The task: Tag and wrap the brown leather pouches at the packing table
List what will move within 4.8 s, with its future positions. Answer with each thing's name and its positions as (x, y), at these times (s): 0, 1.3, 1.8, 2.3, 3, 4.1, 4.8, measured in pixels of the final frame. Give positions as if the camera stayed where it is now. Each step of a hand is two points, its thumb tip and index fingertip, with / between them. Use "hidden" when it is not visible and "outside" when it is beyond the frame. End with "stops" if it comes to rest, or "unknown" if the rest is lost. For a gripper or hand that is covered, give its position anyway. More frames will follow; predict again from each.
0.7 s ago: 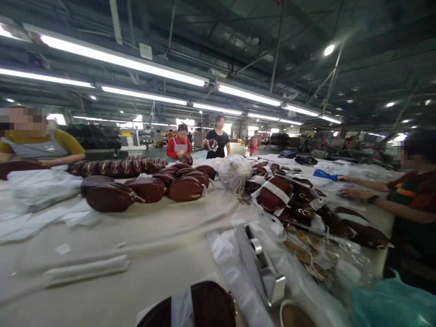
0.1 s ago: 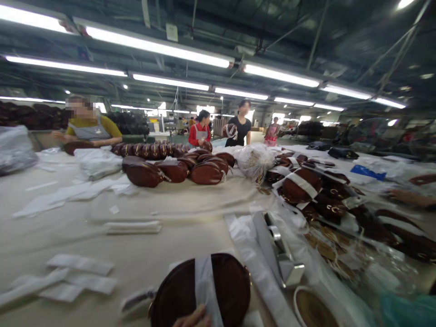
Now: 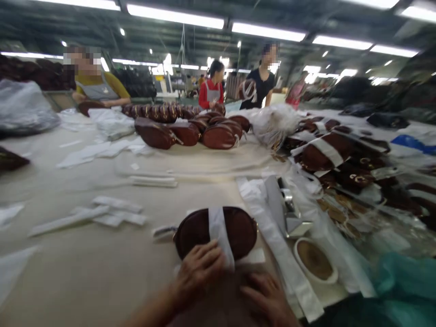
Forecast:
white paper wrapping strip: (220, 236) (220, 239) (219, 249) (215, 233) (217, 230) (220, 234) hidden
left hand: (221, 270)/(227, 263) (220, 268)/(227, 259) (222, 270)/(228, 260) (217, 278)/(218, 270) (219, 260)/(220, 256) (224, 262)/(226, 248) unknown

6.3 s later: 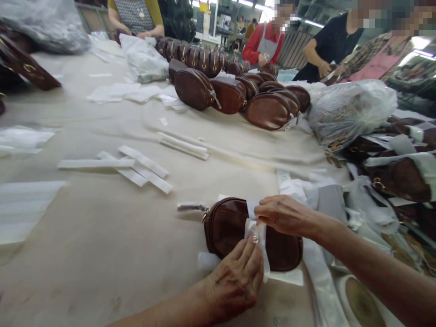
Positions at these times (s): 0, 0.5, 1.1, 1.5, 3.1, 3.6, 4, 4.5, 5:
brown leather pouch with paper band: (252, 234) (250, 232) (249, 229) (248, 231) (245, 227) stops
piece of clear tape: (256, 227) (259, 210) hidden hidden hidden hidden hidden hidden hidden
brown hang tag with string: hidden hidden hidden hidden outside outside outside (391, 247) (369, 298)
left hand: (257, 274)/(266, 255) (258, 275)/(268, 257) (259, 281)/(266, 273) (208, 227)/(203, 223) unknown
right hand: (260, 218)/(263, 225) (264, 202)/(258, 204) (275, 293)/(264, 262) (323, 272)/(313, 253) outside outside outside outside/(390, 254) (362, 261)/(334, 258)

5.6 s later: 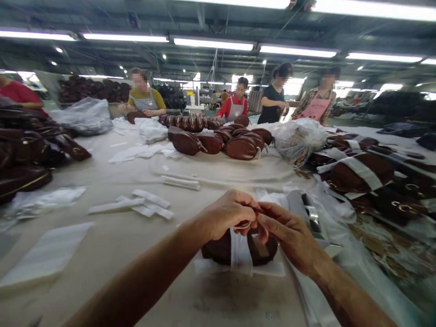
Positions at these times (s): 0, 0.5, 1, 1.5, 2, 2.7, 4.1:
brown leather pouch with paper band: (240, 245) (241, 242) (249, 248) (248, 247) (242, 246) (234, 245) (216, 243)
white paper wrapping strip: (240, 252) (226, 241) (231, 248) (228, 246) (222, 244) (217, 244) (197, 244)
brown hang tag with string: (251, 227) hidden hidden hidden hidden hidden (208, 238)
left hand: (256, 222)/(262, 220) (198, 213)/(201, 214) (195, 233)/(201, 230) (197, 233)/(203, 229) (198, 243)/(200, 237) (194, 237)/(197, 236) (179, 226)/(180, 227)
right hand: (256, 217)/(247, 208) (227, 209)/(230, 212) (204, 215)/(204, 220) (200, 223)/(203, 230) (200, 225)/(201, 233) (199, 226)/(201, 234) (193, 229)/(191, 233)

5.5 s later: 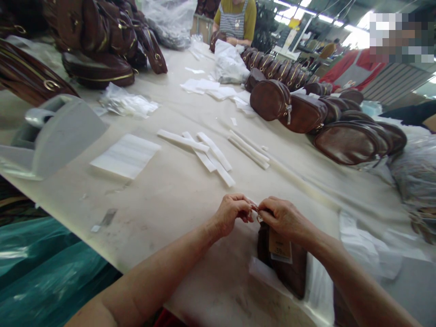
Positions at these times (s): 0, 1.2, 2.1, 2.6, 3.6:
brown hang tag with string: (280, 245) (282, 238) (272, 225) (276, 207) (255, 203)
left hand: (251, 210)/(253, 211) (259, 206)/(252, 203) (265, 218)/(258, 211) (260, 207)/(254, 192) (258, 199)/(248, 184)
right hand: (262, 211)/(259, 217) (263, 200)/(263, 208) (279, 225)/(268, 219) (275, 207)/(272, 204) (252, 207)/(257, 194)

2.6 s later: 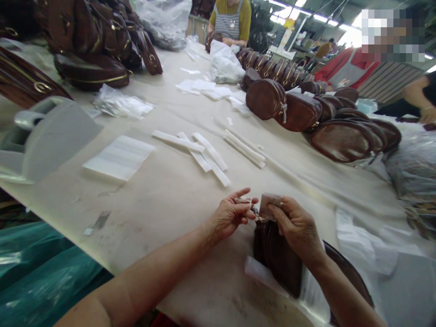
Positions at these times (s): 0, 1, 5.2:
brown hang tag with string: (270, 206) (250, 202) hidden
left hand: (255, 206)/(250, 191) (252, 198)/(243, 183) unknown
right hand: (269, 206)/(267, 203) (248, 207)/(252, 194) unknown

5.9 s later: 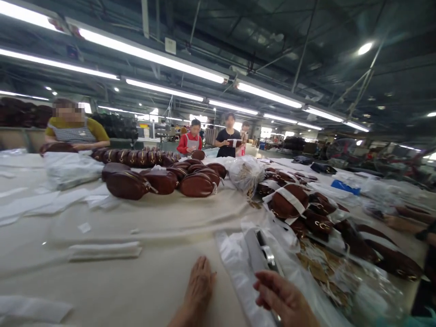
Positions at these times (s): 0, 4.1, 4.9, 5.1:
brown leather pouch: (196, 185) (195, 207) (188, 222) (172, 259)
left hand: (211, 274)/(208, 261) (196, 213)/(206, 203) (193, 209)/(199, 203) (180, 247)/(190, 235)

